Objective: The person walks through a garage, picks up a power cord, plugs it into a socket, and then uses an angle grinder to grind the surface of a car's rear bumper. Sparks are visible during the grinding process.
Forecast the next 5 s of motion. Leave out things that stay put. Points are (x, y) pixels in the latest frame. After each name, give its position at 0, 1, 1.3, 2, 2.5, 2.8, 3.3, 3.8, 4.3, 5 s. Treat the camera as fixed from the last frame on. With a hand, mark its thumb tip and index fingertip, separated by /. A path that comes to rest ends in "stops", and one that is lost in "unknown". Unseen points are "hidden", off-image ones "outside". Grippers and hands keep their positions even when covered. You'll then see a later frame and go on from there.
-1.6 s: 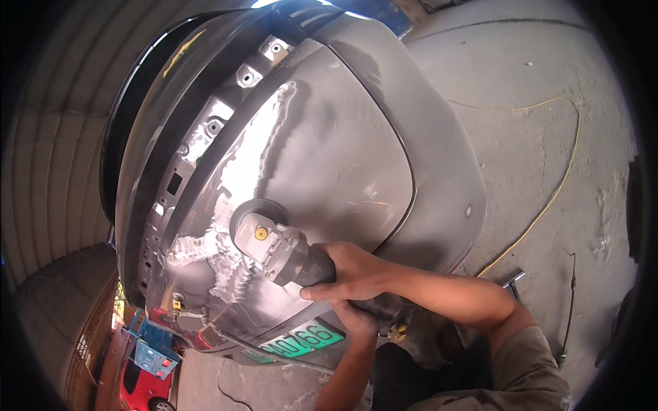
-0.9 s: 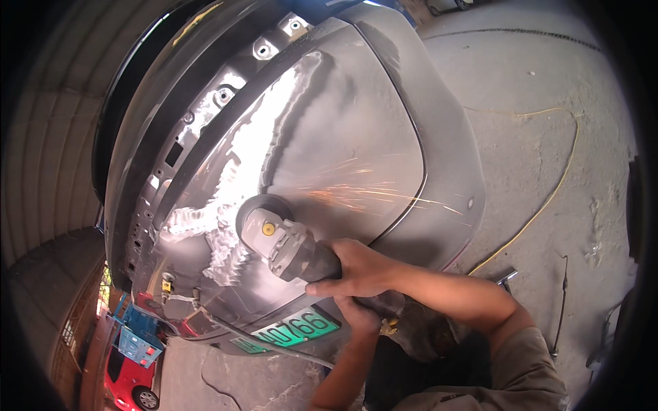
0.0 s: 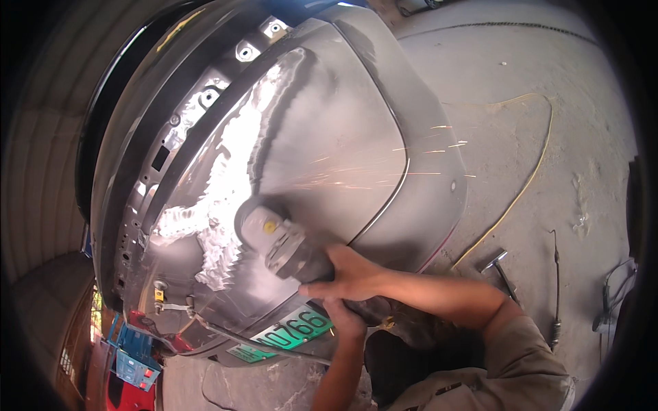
gray angle grinder: (304, 261) (519, 193) (521, 198) (516, 204) (483, 214) (481, 213) (439, 213) (364, 213) (357, 214) (356, 214)
left hand: (322, 294)/(331, 269) (373, 134)/(352, 81) (380, 158)/(364, 104) (334, 185)/(305, 132) (315, 217)/(285, 168) (331, 196)/(297, 147) (339, 217)/(302, 176) (379, 277)/(382, 257) (372, 274)/(379, 258) (373, 273)/(380, 260)
right hand: (306, 292)/(309, 268) (507, 215)/(504, 193) (508, 220)/(504, 199) (502, 229)/(498, 207) (468, 247)/(466, 218) (467, 245)/(467, 220) (420, 244)/(424, 230) (345, 245)/(352, 222) (336, 241)/(344, 220) (335, 242)/(343, 215)

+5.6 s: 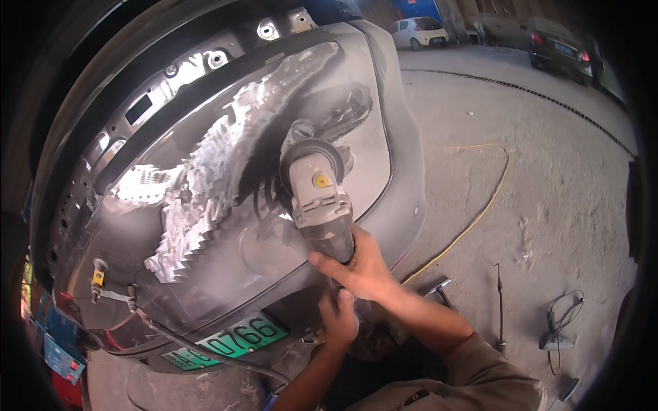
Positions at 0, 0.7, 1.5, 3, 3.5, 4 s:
gray angle grinder: (328, 230) (325, 233) (346, 198) (333, 219) (328, 234) (319, 247)
left hand: (344, 288)/(348, 275) (346, 291)/(348, 279) (353, 268)/(352, 254) (355, 281)/(357, 271) (348, 296)/(351, 282) (348, 305)/(348, 291)
right hand: (316, 254)/(323, 227) (313, 260)/(321, 228) (327, 227)/(333, 206) (322, 248)/(330, 222) (314, 265)/(324, 236) (309, 275)/(316, 246)

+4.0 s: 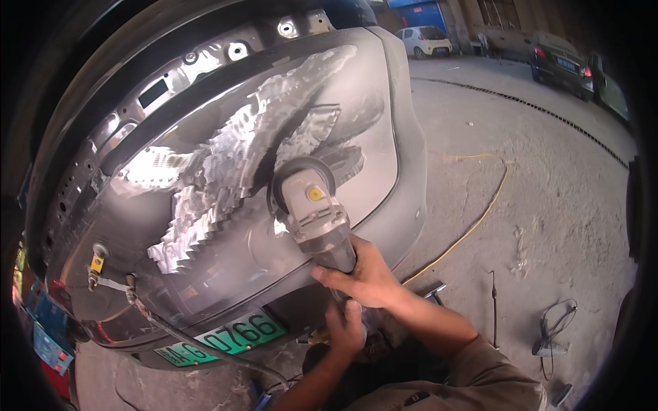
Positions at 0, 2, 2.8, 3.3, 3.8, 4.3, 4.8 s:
gray angle grinder: (328, 244) (362, 203) (342, 214) (339, 202) (358, 181) (347, 173) (367, 190)
left hand: (353, 303)/(352, 289) (366, 271)/(365, 263) unknown
right hand: (320, 270)/(326, 243) (346, 230)/(351, 214) (329, 244)/(334, 219) (329, 230)/(334, 207) (343, 210)/(346, 194) (341, 202)/(344, 186) (349, 213)/(352, 200)

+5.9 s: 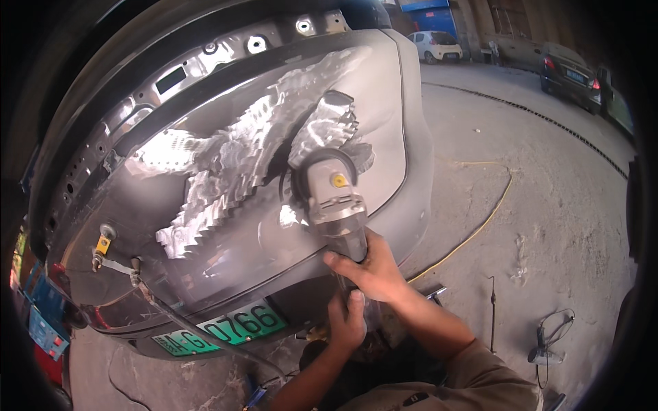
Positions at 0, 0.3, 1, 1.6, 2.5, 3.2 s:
gray angle grinder: (342, 228) (341, 231) (353, 222) (369, 208) (379, 179) (386, 191)
left hand: (358, 293)/(357, 279) (357, 296)/(355, 279) (365, 289)/(365, 278) (373, 273)/(372, 271) (382, 248)/(377, 239) (389, 261)/(382, 254)
right hand: (328, 258)/(336, 239) (327, 262)/(333, 245) (338, 252)/(342, 241) (351, 231)/(358, 225) (363, 204)/(363, 198) (369, 217)/(373, 209)

